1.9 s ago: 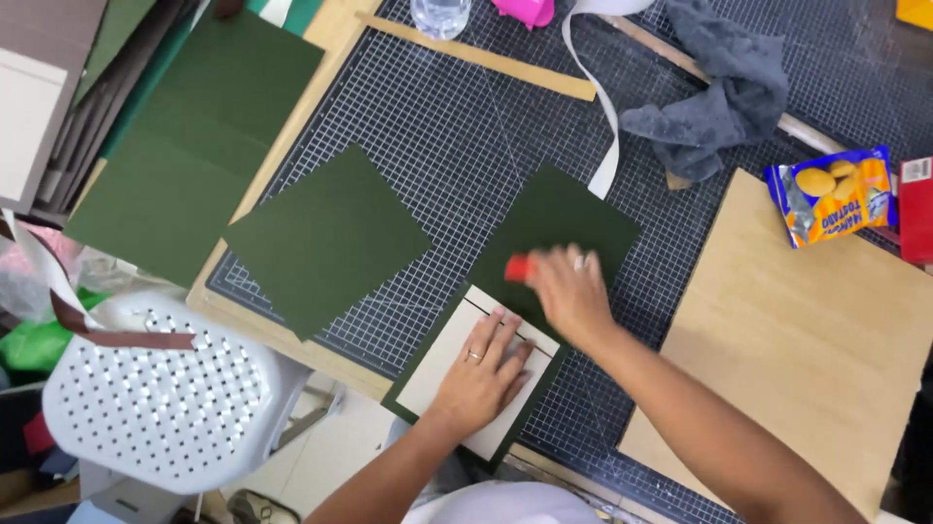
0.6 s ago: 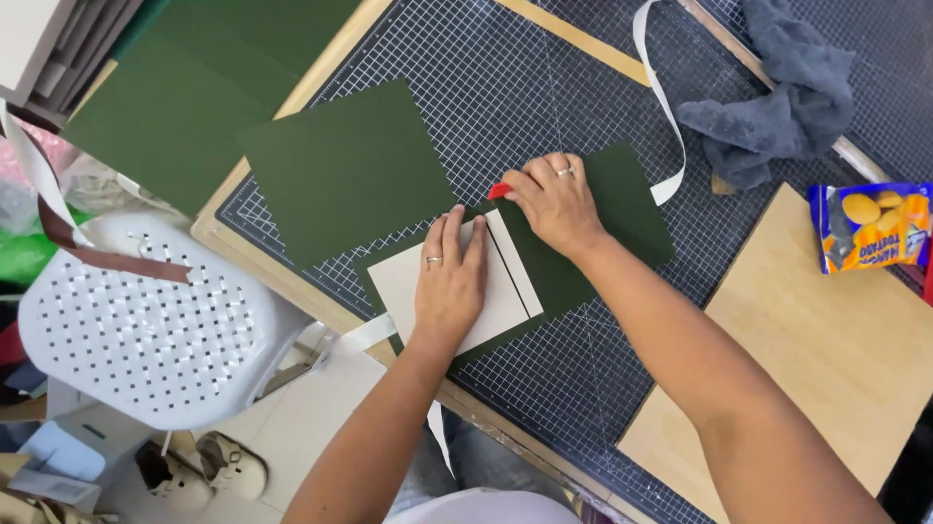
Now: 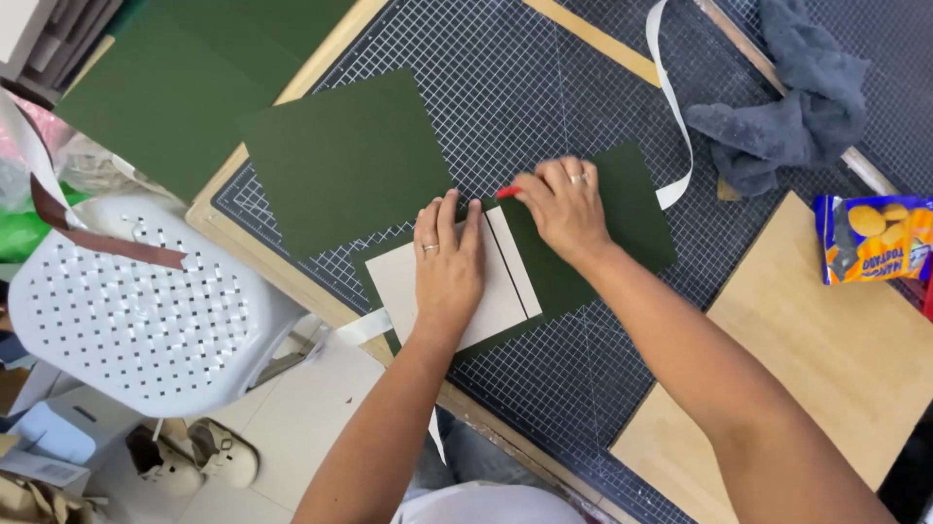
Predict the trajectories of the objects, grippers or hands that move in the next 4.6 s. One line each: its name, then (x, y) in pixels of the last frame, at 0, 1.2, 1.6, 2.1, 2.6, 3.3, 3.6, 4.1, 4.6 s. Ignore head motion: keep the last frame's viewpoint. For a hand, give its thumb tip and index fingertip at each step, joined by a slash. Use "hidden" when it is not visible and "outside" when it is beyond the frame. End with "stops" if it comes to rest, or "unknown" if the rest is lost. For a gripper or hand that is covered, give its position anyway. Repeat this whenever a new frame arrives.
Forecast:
red plastic scraper: (509, 191) (566, 304) (559, 275) (529, 241) (568, 293) (577, 273) (554, 140) (561, 183) (611, 168)
right hand: (516, 193)/(519, 182) (579, 303)/(574, 295) (568, 273)/(566, 266) (538, 239)/(539, 232) (578, 292)/(578, 284) (589, 271)/(589, 264) (553, 151)/(560, 126) (560, 194)/(576, 159) (605, 181)/(631, 149)

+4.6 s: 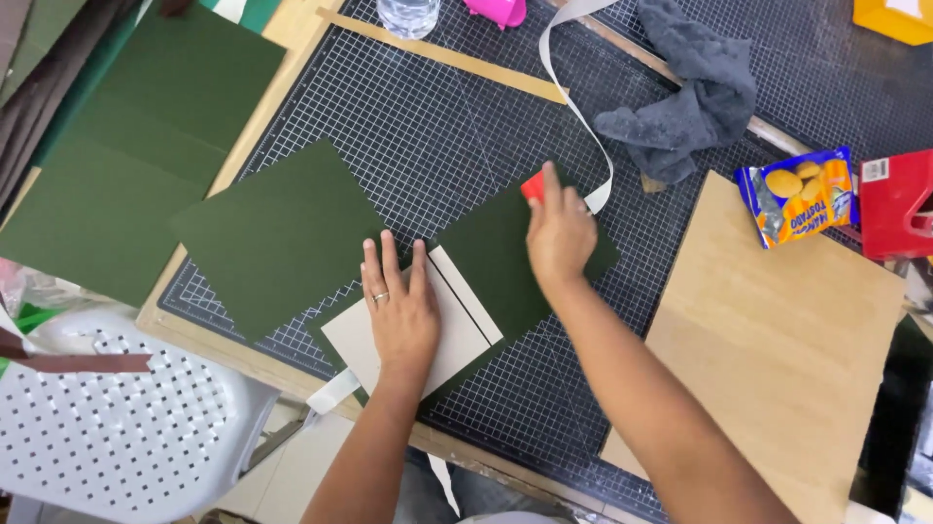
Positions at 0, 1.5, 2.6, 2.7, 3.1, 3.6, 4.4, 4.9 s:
red plastic scraper: (534, 186) (467, 213) (560, 226) (491, 281) (516, 280) (504, 291) (563, 279) (561, 339)
green cover with white board and ribbons: (468, 290) (471, 288) (473, 288) (474, 286) (470, 288) (468, 291) (500, 297) (516, 313)
square dark green sheet: (283, 240) (283, 240) (283, 240) (283, 240) (283, 240) (283, 240) (283, 240) (291, 216)
left hand: (425, 282)/(419, 244) (423, 279)/(420, 241) (423, 279)/(420, 242) (423, 279)/(421, 241) (423, 280)/(420, 242) (420, 282)/(417, 245) (437, 328)/(421, 293) (349, 261)/(350, 236)
right hand: (532, 199)/(546, 166) (470, 231)/(475, 190) (560, 244)/(580, 209) (493, 297)/(498, 261) (518, 295)/(529, 261) (504, 306)/(513, 272) (571, 258)/(590, 244) (576, 308)/(556, 294)

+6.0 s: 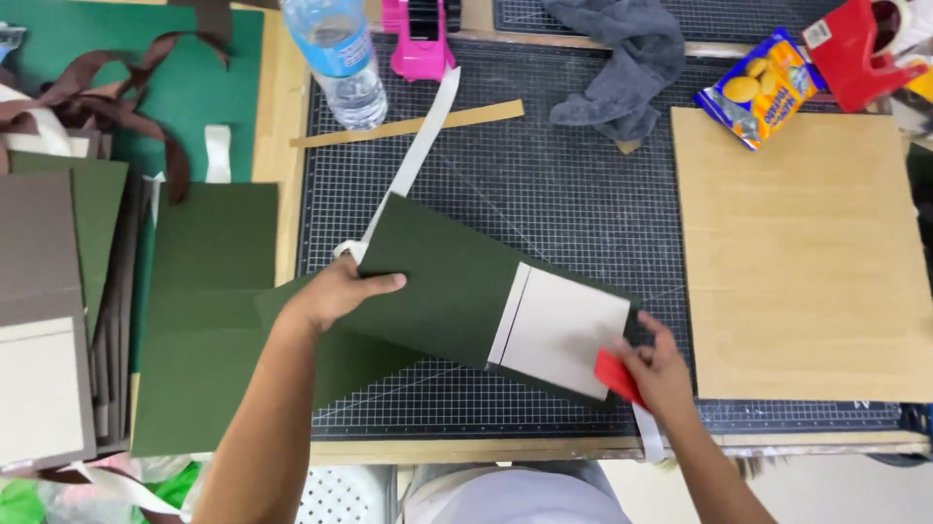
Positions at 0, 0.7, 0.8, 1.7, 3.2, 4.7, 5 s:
red plastic scraper: (617, 376) (535, 290) (535, 289) (520, 293) (488, 249) (479, 241) (480, 237)
green cover with white board and ribbons: (500, 311) (513, 287) (513, 286) (510, 285) (507, 287) (503, 274) (506, 274)
left hand: (409, 283)/(398, 267) (455, 344)/(459, 350) (456, 345)/(457, 351) (471, 347)/(467, 351) (470, 341)/(464, 345) (484, 340)/(486, 341) (505, 324)/(512, 317)
right hand: (620, 342)/(643, 322) (533, 302)/(544, 276) (533, 303)/(544, 278) (523, 307)/(537, 302) (491, 265)/(508, 258) (480, 258)/(497, 250) (482, 254)/(499, 245)

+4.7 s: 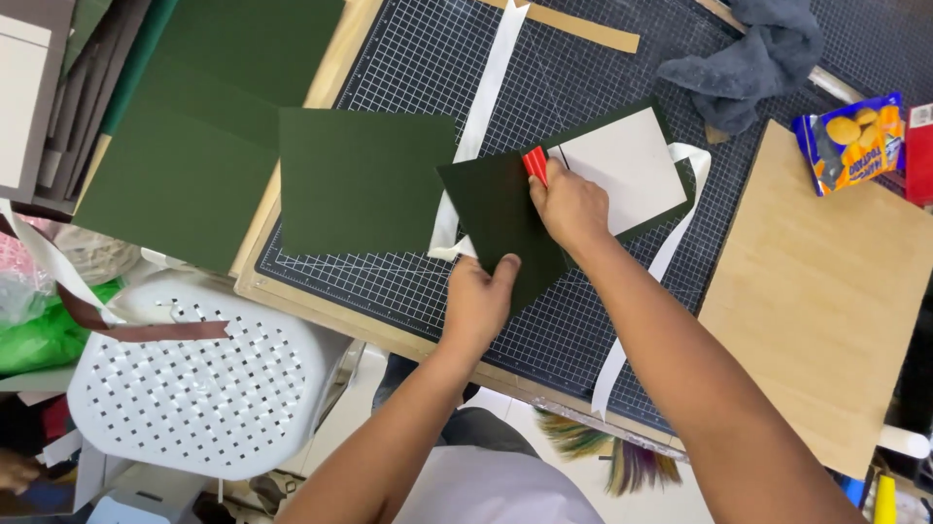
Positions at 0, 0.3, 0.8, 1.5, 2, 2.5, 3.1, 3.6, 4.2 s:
red plastic scraper: (535, 163) (538, 160) (541, 177) (574, 233) (584, 323) (620, 311) (582, 302) (575, 208) (575, 227)
green cover with white board and ribbons: (551, 204) (559, 202) (569, 215) (587, 275) (590, 273) (582, 271) stops
left hand: (510, 257)/(507, 262) (557, 242)/(560, 241) (558, 253)/(562, 255) (574, 300)/(578, 301) (548, 305)/(543, 300) (479, 303)/(473, 295) (547, 306)/(549, 262) stops
right hand: (530, 180)/(547, 182) (533, 178)/(550, 178) (541, 197)/(556, 193) (569, 251)/(584, 254) (580, 339)/(592, 340) (628, 320)/(628, 311) (587, 305)/(590, 294) (582, 213)/(585, 196) (582, 236)/(579, 212)

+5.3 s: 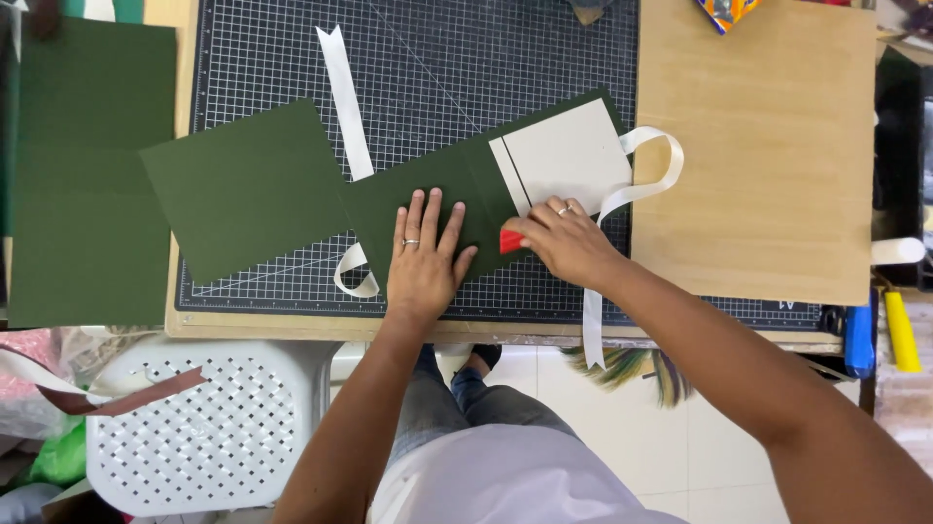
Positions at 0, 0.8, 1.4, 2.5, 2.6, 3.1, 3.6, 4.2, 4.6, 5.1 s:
red plastic scraper: (512, 240) (556, 183) (561, 181) (555, 170) (555, 170) (561, 175) (559, 168) (561, 169) (561, 154) (559, 152)
green cover with white board and ribbons: (488, 207) (494, 220) (496, 214) (511, 204) (543, 193) (551, 206) (547, 194) (500, 200) (497, 202) (493, 195)
gray towel: (588, 6) (588, 6) hidden (437, 93) (460, 127) (468, 131) (464, 118) outside stops
left hand: (476, 248)/(461, 204) (545, 61)/(551, 47) unknown
right hand: (520, 242)/(506, 225) (539, 200)/(560, 156) (545, 189)/(568, 155) (538, 177)/(561, 143) (541, 178)/(562, 145) (549, 185)/(566, 151) (546, 180)/(564, 145) (543, 173)/(567, 146) (543, 171)/(563, 139) (536, 167)/(560, 134)

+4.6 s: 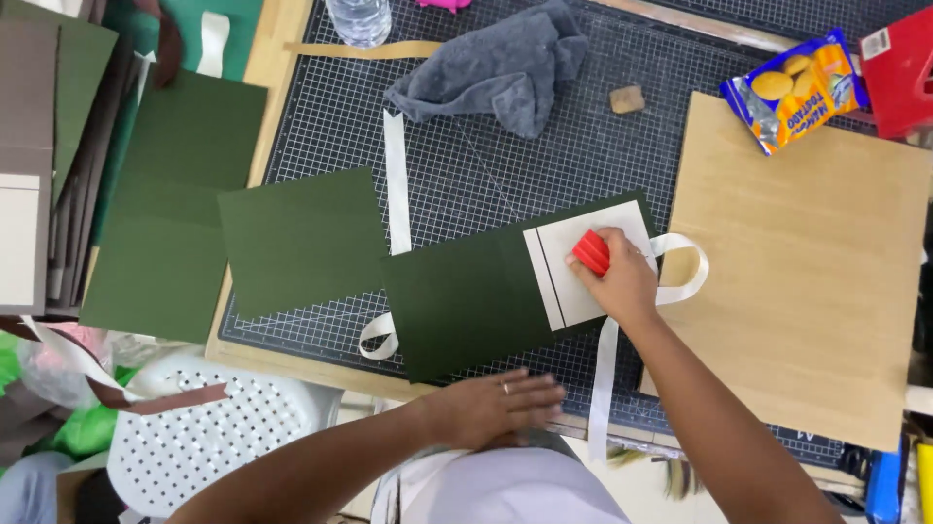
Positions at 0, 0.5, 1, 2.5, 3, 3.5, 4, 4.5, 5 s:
red plastic scraper: (590, 252) (588, 253) (564, 253) (498, 238) (498, 239) (519, 227) (506, 227) stops
green cover with white board and ribbons: (523, 285) (520, 281) (518, 278) (517, 282) (516, 283) (517, 281) (507, 284) stops
left hand: (521, 438)/(558, 405) (518, 365)/(516, 307) (562, 383)/(552, 311) (478, 302)/(463, 260) (477, 300)/(464, 258) (478, 299)/(467, 259) (478, 290)/(470, 249) stops
right hand: (571, 265)/(594, 238) (564, 264)/(591, 234) (561, 262)/(568, 235) (505, 252)/(498, 226) (508, 245)/(501, 221) (515, 240)/(529, 226) (505, 238)/(522, 235) stops

